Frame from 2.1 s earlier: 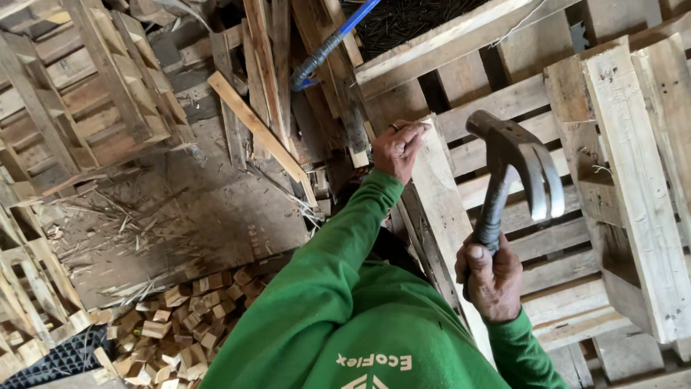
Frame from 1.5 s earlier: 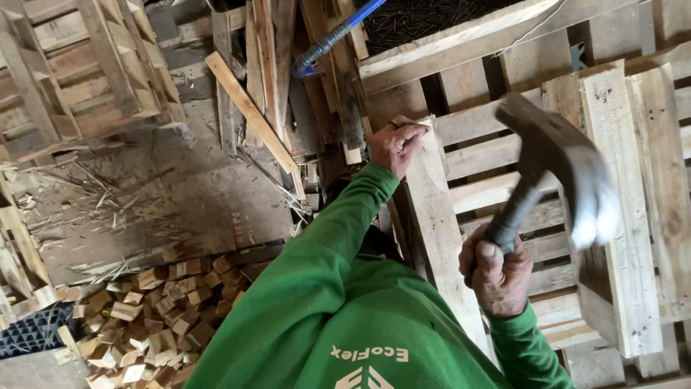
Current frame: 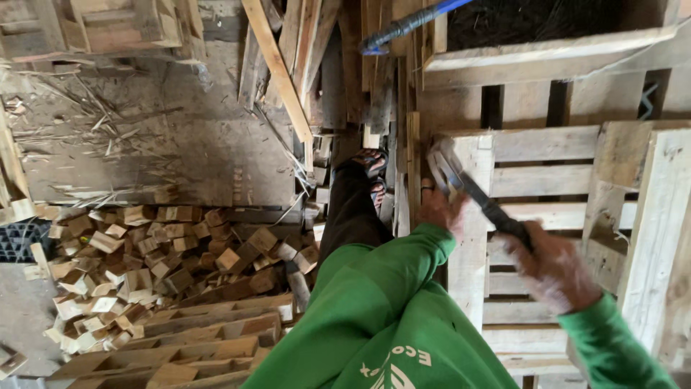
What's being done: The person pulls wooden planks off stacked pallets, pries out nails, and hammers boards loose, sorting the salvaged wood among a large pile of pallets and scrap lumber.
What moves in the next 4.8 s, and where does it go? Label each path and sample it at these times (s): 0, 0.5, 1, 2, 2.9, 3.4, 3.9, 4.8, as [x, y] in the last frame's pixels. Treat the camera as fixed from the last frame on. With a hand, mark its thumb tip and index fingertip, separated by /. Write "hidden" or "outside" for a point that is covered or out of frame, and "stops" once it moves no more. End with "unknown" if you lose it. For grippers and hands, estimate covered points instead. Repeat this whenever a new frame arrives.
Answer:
steel claw hammer: [477, 197] [499, 220] [520, 204] [666, 307] outside [574, 207] [528, 275] [455, 276]
left hand: [470, 184]/[445, 174] [453, 175]/[434, 156] [459, 168]/[435, 149] [457, 171]/[434, 154] [448, 172]/[419, 165] [443, 167]/[438, 167] [430, 159]/[435, 165] [476, 190]/[479, 184]
right hand: [499, 243]/[506, 234] [500, 258]/[484, 263] [523, 250]/[511, 248] [563, 258]/[546, 248] outside [531, 226]/[523, 231] [487, 307]/[469, 313] [405, 292]/[397, 286]

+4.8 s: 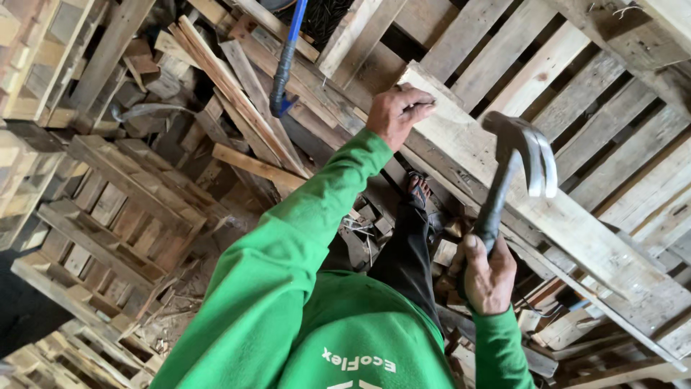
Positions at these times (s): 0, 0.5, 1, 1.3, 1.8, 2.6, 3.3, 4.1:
steel claw hammer: [503, 184] [506, 193] [635, 326] [465, 175] [471, 177] [509, 195] [546, 213] [521, 268]
left hand: [440, 101]/[438, 95] [449, 113]/[455, 108] [426, 43]/[426, 32] [411, 27]/[392, 25] [412, 27]/[395, 36] [399, 41]/[380, 41] [387, 25]/[397, 33] [535, 188]/[539, 182]
right hand: [472, 238]/[465, 238] [466, 250]/[459, 242] [592, 336]/[554, 284] [454, 218]/[450, 232] [461, 210]/[456, 222] [652, 314]/[611, 280] [502, 263]/[488, 267] [496, 291]/[478, 295]

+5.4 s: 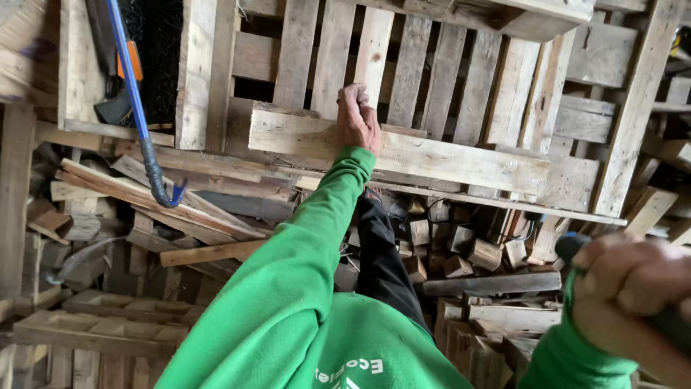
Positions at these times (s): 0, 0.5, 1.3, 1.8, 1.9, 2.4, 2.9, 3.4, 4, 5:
steel claw hammer: [664, 319] [620, 243] [441, 192] [436, 195] [440, 186] [440, 199] [430, 197] [453, 190] [536, 211] [422, 193]
left hand: [361, 100]/[362, 81] [362, 103]/[364, 87] [361, 91]/[359, 78] [354, 120]/[352, 107] [358, 127]/[359, 118] [359, 146]/[354, 140] [394, 151]/[397, 138] [364, 100]/[355, 119] [365, 97]/[356, 120] [362, 103]/[355, 128]
right hand: [645, 327]/[601, 289] [670, 295]/[622, 269] [447, 223]/[443, 241] [434, 223]/[427, 242] [439, 228]/[429, 246] [431, 237]/[423, 252] [429, 247]/[422, 256] [452, 235]/[443, 247] [517, 231]/[501, 227] [429, 240]/[421, 250]

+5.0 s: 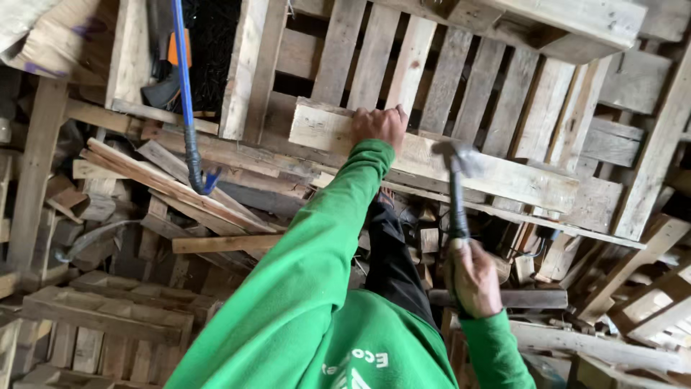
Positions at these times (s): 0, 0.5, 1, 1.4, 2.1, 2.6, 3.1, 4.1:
steel claw hammer: [457, 200] [453, 214] [426, 102] [305, 73] [222, 59] [228, 73] stops
wooden pallet with blocks: [470, 65] [470, 65] [470, 65] [470, 65] outside outside [509, 21] [598, 126]
left hand: [403, 108]/[391, 132] [402, 98]/[392, 114] [387, 75]/[379, 82] [324, 70]/[300, 54] [257, 81]/[223, 60] [340, 163]/[357, 171] [346, 148]/[357, 148] [410, 96]/[409, 106]
right hand: [461, 246]/[451, 256] [455, 252]/[443, 266] [433, 149]/[438, 166] [407, 143]/[404, 132] [443, 140]/[446, 143] outside/[507, 10] [493, 32]/[496, 61] [594, 179]/[579, 203]

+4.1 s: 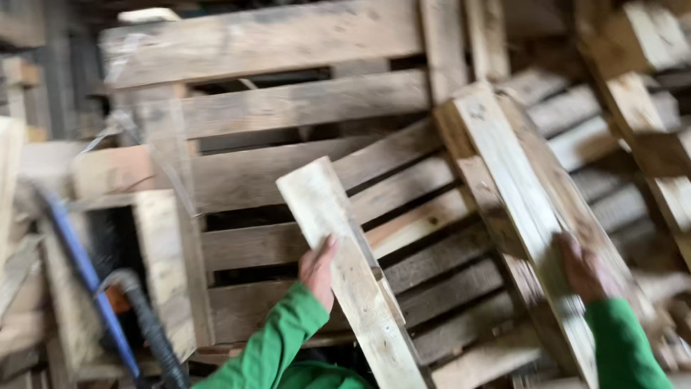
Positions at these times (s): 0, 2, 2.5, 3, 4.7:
wooden pallet with blocks: [518, 232] [389, 108] [354, 84] [341, 132] [323, 143]
left hand: [329, 244]/[339, 241] [356, 182]/[335, 132] [274, 118]/[278, 65] [278, 143]/[279, 69] [259, 179]/[228, 151]

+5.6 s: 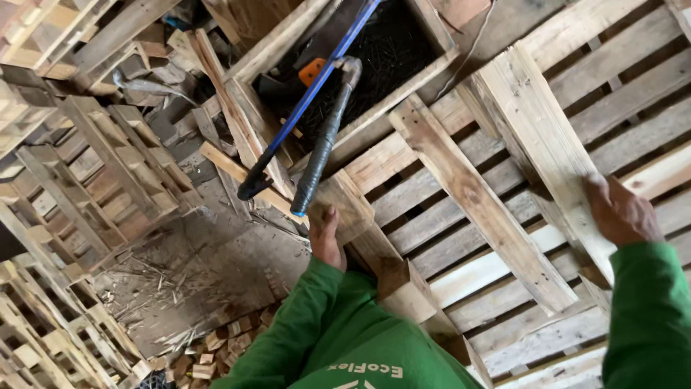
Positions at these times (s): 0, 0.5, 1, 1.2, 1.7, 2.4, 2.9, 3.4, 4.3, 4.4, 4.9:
steel claw hammer: [327, 132] [327, 132] [327, 132] [327, 132] [327, 132] [327, 132] [327, 132] [327, 121] [379, 323] [374, 315] [362, 289]
wooden pallet with blocks: [534, 178] [566, 195] [576, 197] [576, 200] [593, 185] [484, 267] stops
left hand: [333, 213]/[330, 203] [319, 220]/[314, 210] [331, 224]/[324, 212] [331, 223]/[326, 215] [334, 201]/[330, 195] [406, 303]/[405, 266] [392, 224]/[399, 209] [321, 182]/[306, 177] [388, 180]/[378, 174] [397, 179]/[380, 176] [390, 181]/[374, 181]
right hand: [595, 177]/[595, 184] [633, 212]/[622, 234] [627, 229]/[613, 257] [628, 236]/[616, 272] [624, 198]/[615, 225] [518, 365]/[519, 365] [499, 276]/[530, 269] [376, 269]/[373, 256] [372, 359]/[387, 360] [363, 356]/[380, 355] [348, 320]/[367, 325]

